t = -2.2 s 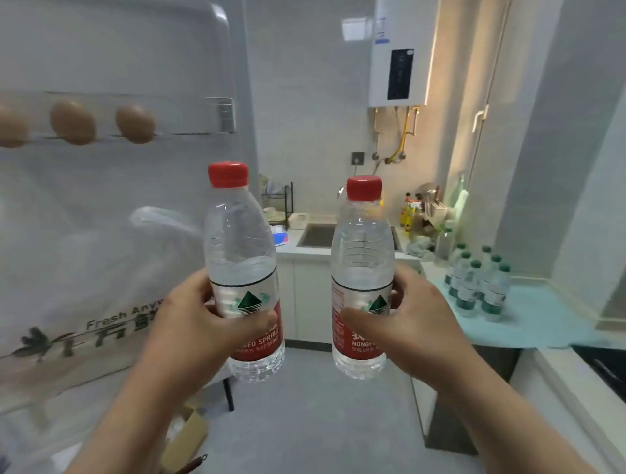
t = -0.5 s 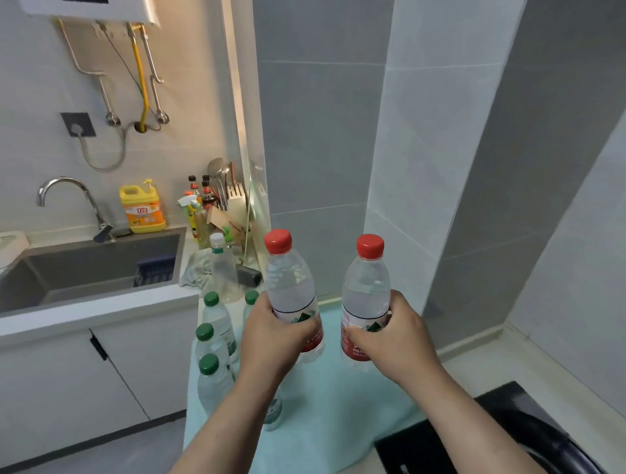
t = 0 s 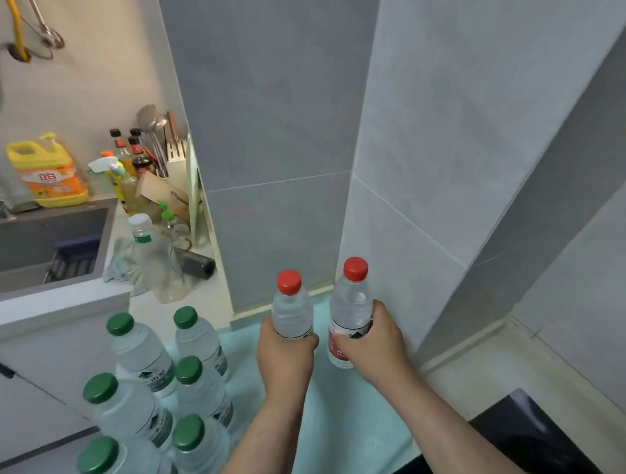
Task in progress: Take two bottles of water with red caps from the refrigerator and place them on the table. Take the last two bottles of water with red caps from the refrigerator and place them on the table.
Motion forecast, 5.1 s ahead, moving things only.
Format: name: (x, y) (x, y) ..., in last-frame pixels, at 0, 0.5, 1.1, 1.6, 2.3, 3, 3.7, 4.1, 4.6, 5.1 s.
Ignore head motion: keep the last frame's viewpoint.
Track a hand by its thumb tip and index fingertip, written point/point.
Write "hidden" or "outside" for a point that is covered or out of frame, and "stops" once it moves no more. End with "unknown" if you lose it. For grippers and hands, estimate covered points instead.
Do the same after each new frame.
red-capped water bottle: (292, 318) (272, 316) (274, 304) (271, 321) stops
red-capped water bottle: (350, 313) (320, 305) (322, 304) (318, 310) stops
left hand: (307, 342)/(295, 335) (286, 329)/(278, 325) (298, 293)/(245, 276) (270, 269)/(218, 231) unknown
right hand: (329, 328)/(351, 304) (312, 318)/(325, 314) (310, 302)/(331, 272) (309, 266)/(333, 218) unknown

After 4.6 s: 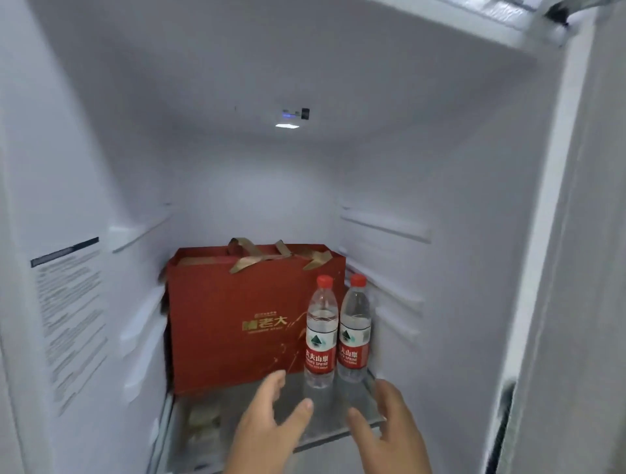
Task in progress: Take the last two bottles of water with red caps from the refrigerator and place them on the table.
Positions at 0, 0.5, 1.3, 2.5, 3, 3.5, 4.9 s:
red-capped water bottle: (321, 332) (321, 328) (246, 347) (360, 413) hidden hidden hidden
red-capped water bottle: (354, 329) (354, 329) (328, 334) outside hidden hidden hidden
left hand: (308, 403)/(283, 369) (339, 352)/(321, 340) (267, 373)/(245, 358) outside/(372, 440) unknown
right hand: (344, 419)/(366, 379) (348, 357)/(367, 345) (314, 358)/(328, 347) outside unknown

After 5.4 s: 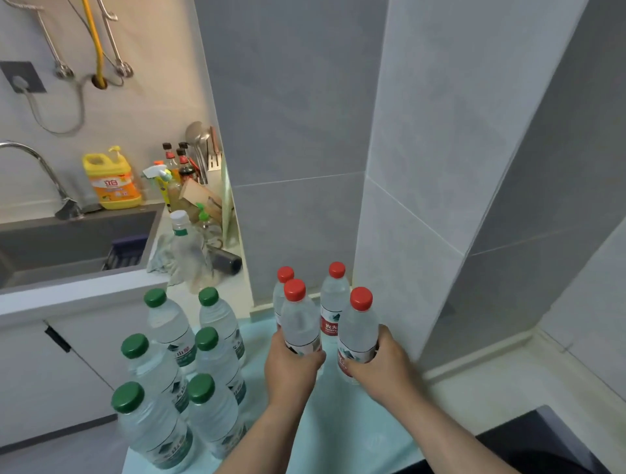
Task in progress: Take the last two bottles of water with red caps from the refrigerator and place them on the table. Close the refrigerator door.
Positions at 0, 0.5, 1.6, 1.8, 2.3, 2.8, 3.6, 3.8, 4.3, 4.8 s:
red-capped water bottle: (300, 330) (296, 347) (232, 417) (232, 417) hidden hidden hidden hidden hidden hidden
red-capped water bottle: (358, 335) (352, 338) (270, 436) (270, 436) hidden hidden hidden hidden hidden hidden
left hand: (321, 357)/(305, 342) (311, 367)/(295, 352) outside unknown
right hand: (338, 359)/(360, 339) (336, 357)/(354, 340) outside/(39, 210) unknown

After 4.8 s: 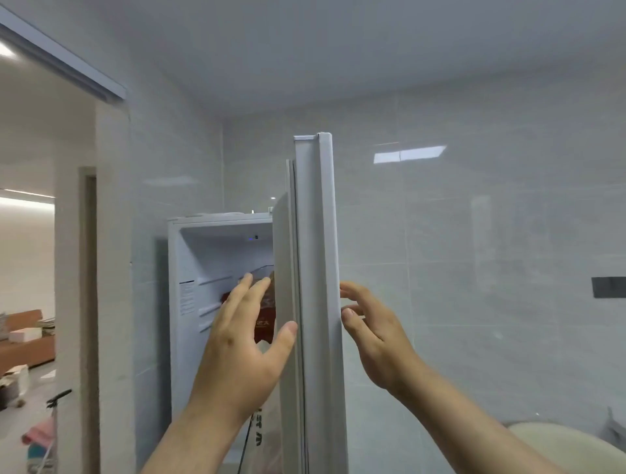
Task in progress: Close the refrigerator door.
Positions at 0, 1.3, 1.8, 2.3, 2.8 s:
white refrigerator door: (311, 327) (233, 301) (239, 297) (251, 294) (262, 293)
left hand: (291, 322)/(269, 274) (133, 291)/(122, 259) (151, 291)/(149, 266) (166, 285)/(169, 264) (179, 284)/(178, 262)
right hand: (343, 310)/(330, 285) (206, 280)/(207, 253) (222, 276)/(223, 253) (229, 274)/(231, 254) (231, 278)/(238, 259)

